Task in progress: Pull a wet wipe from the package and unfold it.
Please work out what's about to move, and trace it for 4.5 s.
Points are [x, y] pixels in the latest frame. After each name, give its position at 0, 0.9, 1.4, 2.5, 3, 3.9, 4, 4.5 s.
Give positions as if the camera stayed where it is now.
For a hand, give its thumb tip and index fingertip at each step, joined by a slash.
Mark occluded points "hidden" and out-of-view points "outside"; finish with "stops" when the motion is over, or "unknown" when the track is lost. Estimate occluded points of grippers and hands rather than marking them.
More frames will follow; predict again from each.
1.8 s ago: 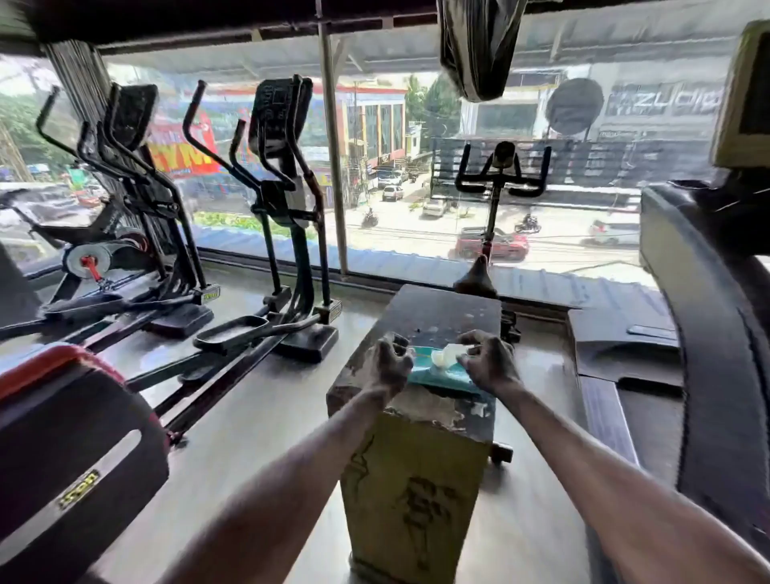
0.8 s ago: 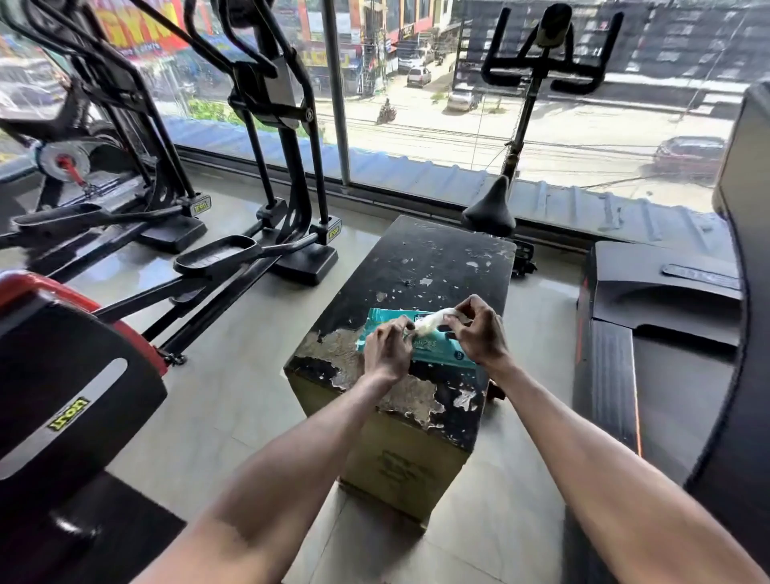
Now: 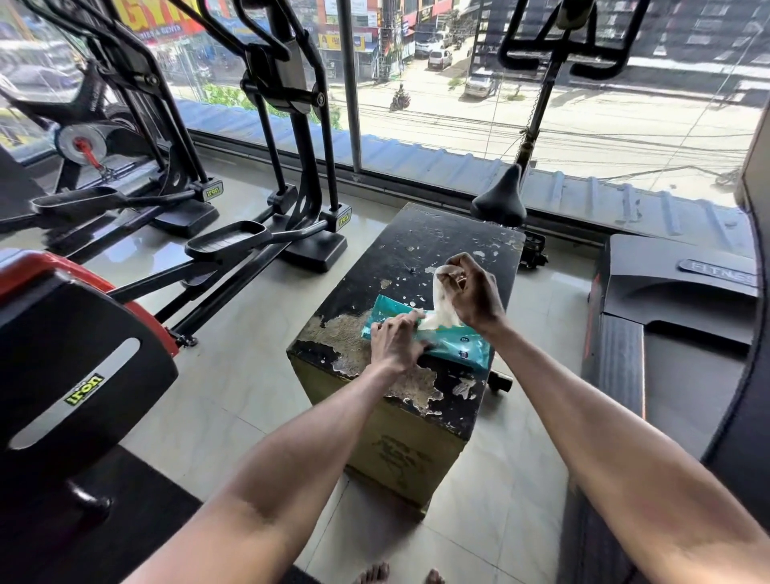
teal wet wipe package: [428, 335] [430, 324] [428, 326] [428, 326] [428, 326] [413, 321] [415, 321] [417, 329]
white wet wipe: [444, 299] [444, 300] [419, 308] [438, 303] [437, 291] [436, 340] [441, 342] [449, 349]
white wet wipe: hidden hidden hidden [381, 277] [422, 284] [411, 309] hidden hidden
left hand: [435, 343]/[421, 311] [395, 317]/[400, 311] [392, 313]/[401, 301] [370, 273]/[364, 254] [426, 281]/[428, 283] [393, 313]/[395, 319] [394, 313]/[397, 317] [398, 318]/[402, 318]
right hand: [442, 275]/[447, 270] [463, 278]/[459, 279] [430, 306]/[435, 304] [462, 294]/[449, 290] [427, 299]/[438, 285] [416, 321]/[414, 322] [418, 324]/[420, 328] [426, 332]/[411, 321]

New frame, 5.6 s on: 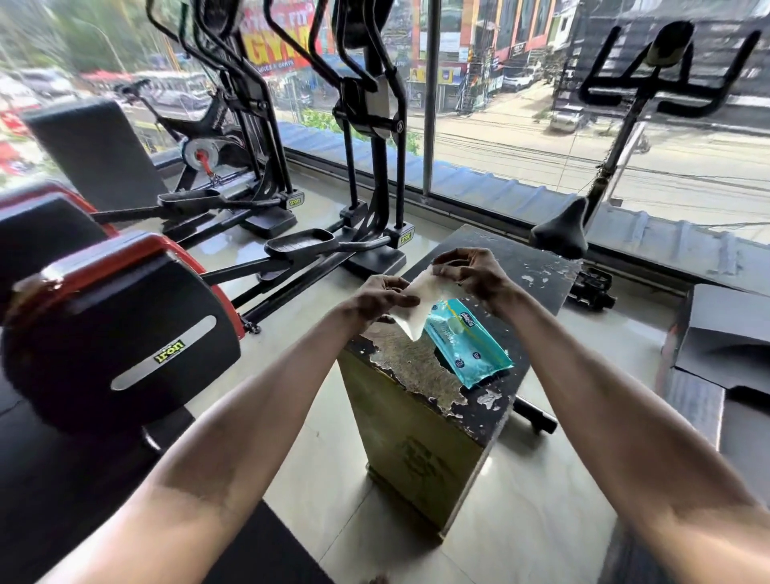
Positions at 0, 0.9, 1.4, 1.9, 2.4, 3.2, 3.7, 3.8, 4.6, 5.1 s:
white wet wipe: [420, 301] [321, 257] [332, 257] [342, 250] [342, 239] [341, 220] [330, 223] [323, 212] [325, 214] [314, 224]
left hand: [423, 308]/[418, 294] [321, 215]/[321, 222] [321, 231]/[321, 221] [318, 230]/[314, 219] [313, 223]/[319, 215] [321, 209]/[322, 210] [317, 197]/[326, 190] [313, 184]/[325, 189] [317, 203]/[312, 197] [321, 200]/[313, 202]
right hand: [432, 275]/[432, 268] [333, 235]/[338, 240] [351, 229]/[361, 225] [360, 237]/[371, 223] [364, 223]/[363, 217] [359, 197]/[365, 204] [317, 207]/[326, 207] [311, 218]/[324, 211] [336, 210]/[325, 199] [317, 206]/[318, 196]

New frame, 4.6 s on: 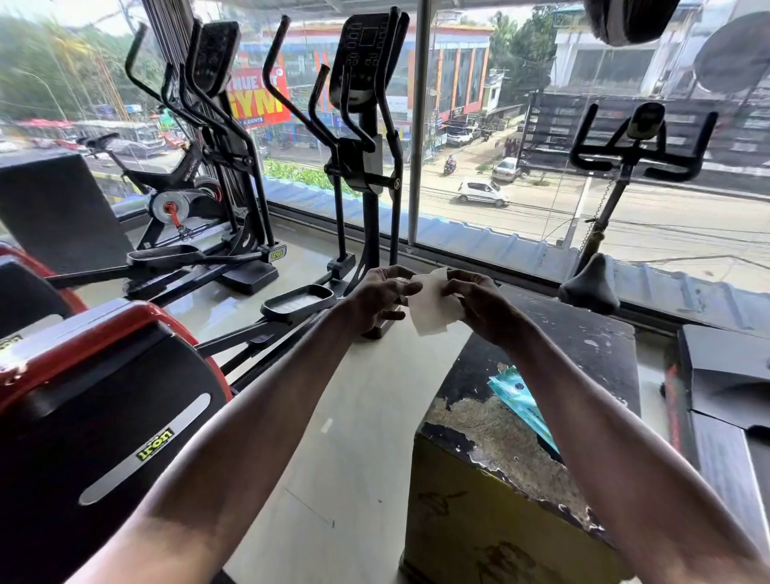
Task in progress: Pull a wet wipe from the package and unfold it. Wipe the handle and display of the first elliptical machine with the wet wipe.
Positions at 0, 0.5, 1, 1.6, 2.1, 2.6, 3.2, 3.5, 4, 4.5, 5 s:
white wet wipe: [433, 301] [418, 312] [419, 305] [387, 326] [366, 314] [384, 214] [389, 104] [391, 64] [395, 15] [390, 23] [389, 11]
left hand: [423, 289]/[418, 283] [425, 285]/[417, 288] [411, 281]/[403, 284] [333, 319]/[332, 319] [318, 296]/[320, 294] [350, 211]/[352, 211] [373, 90]/[372, 92] [374, 57]/[373, 55] [386, 37]/[383, 34] stops
right hand: [441, 295]/[436, 285] [424, 293]/[423, 281] [424, 286]/[429, 281] [391, 319]/[391, 310] [367, 311]/[367, 302] [379, 211]/[384, 216] [388, 103]/[391, 103] [390, 59]/[391, 56] [396, 19]/[397, 15] [392, 27]/[391, 20] [392, 15]/[389, 10]

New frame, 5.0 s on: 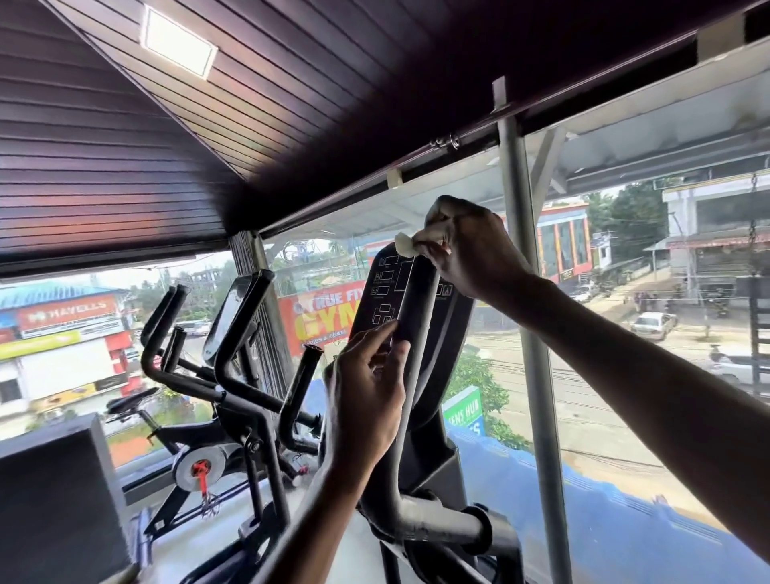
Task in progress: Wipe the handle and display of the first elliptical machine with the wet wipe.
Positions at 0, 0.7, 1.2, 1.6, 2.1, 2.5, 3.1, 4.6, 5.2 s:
white wet wipe: [408, 246] [415, 231] [386, 322] [381, 345] [395, 277] [383, 316] [380, 323] [377, 336] [341, 459]
left hand: [401, 341]/[399, 319] [395, 350]/[396, 322] [378, 393]/[385, 360] [377, 407]/[377, 374] [377, 411]/[377, 378] [375, 432]/[370, 404] [366, 460]/[363, 427] [359, 471]/[359, 457] [310, 469]/[342, 484]
right hand: [420, 252]/[410, 242] [421, 250]/[415, 237] [395, 327]/[388, 317] [397, 354]/[385, 338] [407, 284]/[403, 266] [396, 329]/[389, 313] [395, 324]/[392, 312] [389, 343]/[389, 327] [351, 469]/[346, 461]

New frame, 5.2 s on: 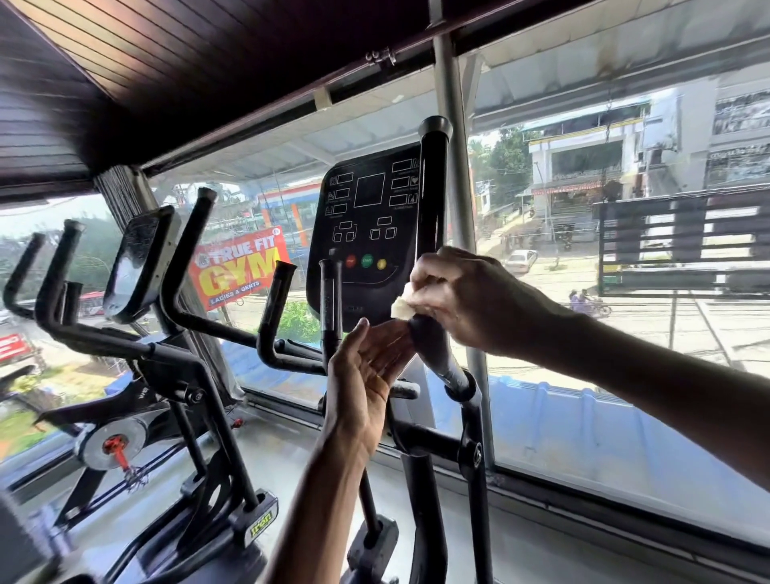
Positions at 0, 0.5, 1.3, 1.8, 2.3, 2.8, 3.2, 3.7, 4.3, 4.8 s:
white wet wipe: [404, 306] [410, 315] [429, 371] [453, 376] [461, 385] [469, 390] [457, 370] [464, 384] [470, 376] [454, 356]
left hand: [370, 324]/[406, 326] [362, 308]/[410, 318] [396, 319]/[418, 317] [421, 330]/[419, 315] [430, 332]/[415, 313] [444, 348]/[412, 316] [435, 345]/[412, 316] [442, 349]/[415, 315] [459, 353]/[410, 319] [463, 347]/[414, 320]
right hand: [415, 311]/[408, 307] [422, 335]/[421, 320] [429, 374]/[437, 371] [447, 376]/[449, 376] [455, 388]/[459, 389] [466, 385]/[468, 388] [447, 379]/[451, 377] [458, 387]/[461, 387] [477, 385]/[465, 367] [471, 375]/[458, 350]

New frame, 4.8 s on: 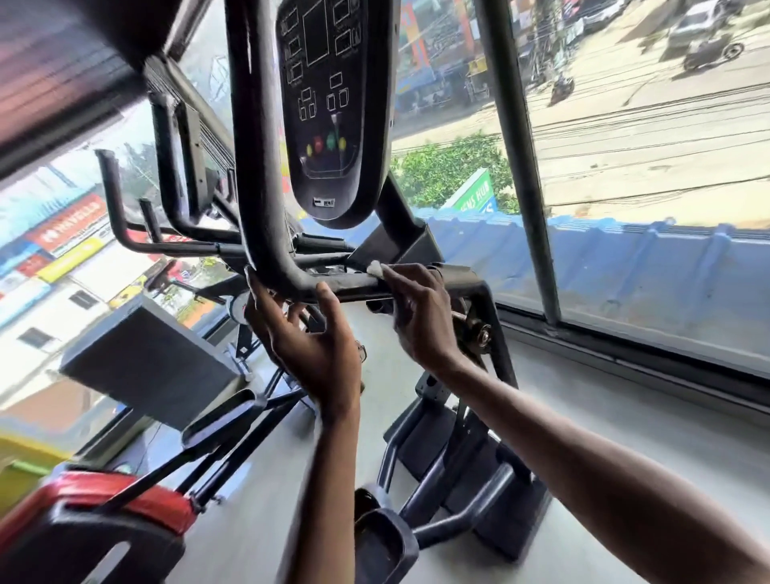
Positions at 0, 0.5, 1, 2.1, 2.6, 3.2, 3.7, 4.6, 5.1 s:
white wet wipe: [377, 270] [408, 269] [346, 267] [283, 230] [251, 169] [263, 110] outside outside [275, 165]
left hand: [319, 286]/[253, 265] [315, 288]/[256, 264] [281, 297]/[243, 265] [258, 285]/[249, 260] [231, 253]/[238, 225] [242, 208]/[229, 168] [238, 161]/[232, 121] [235, 174]/[233, 133] [234, 208]/[235, 171]
right hand: [399, 288]/[382, 262] [416, 286]/[404, 264] [362, 271]/[350, 262] [284, 226]/[287, 228] [265, 182]/[262, 176] [268, 129]/[267, 119] outside outside [280, 188]/[278, 174]

